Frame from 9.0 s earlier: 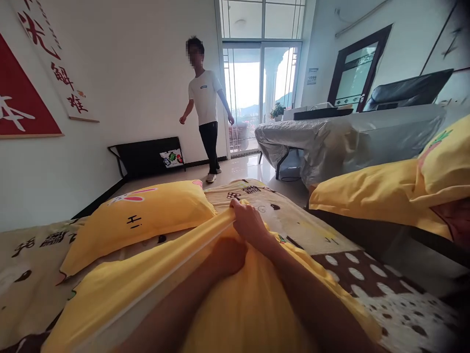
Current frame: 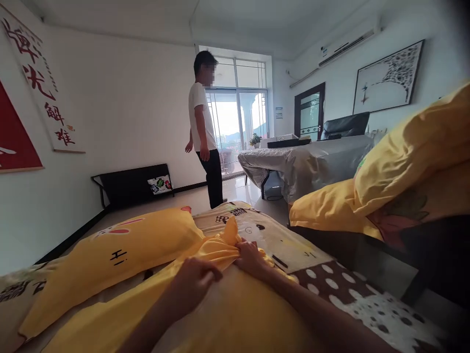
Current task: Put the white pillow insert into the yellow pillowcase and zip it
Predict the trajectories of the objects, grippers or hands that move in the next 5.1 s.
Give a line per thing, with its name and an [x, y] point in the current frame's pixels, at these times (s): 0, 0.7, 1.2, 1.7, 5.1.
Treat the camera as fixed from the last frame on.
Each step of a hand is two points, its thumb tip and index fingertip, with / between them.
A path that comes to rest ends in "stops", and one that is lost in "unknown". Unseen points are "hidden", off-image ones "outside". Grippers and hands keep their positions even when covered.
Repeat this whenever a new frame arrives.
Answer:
yellow pillowcase: [202, 309] [216, 295] [230, 277] [236, 269] [178, 276]
left hand: [214, 271]/[222, 279] [239, 243]/[239, 248] [243, 248]/[241, 248] [242, 233]/[236, 242] [148, 217]/[142, 203]
right hand: [233, 259]/[233, 259] [257, 254]/[251, 254] [258, 238]/[261, 241] [258, 236]/[256, 227] [229, 183]/[232, 192]

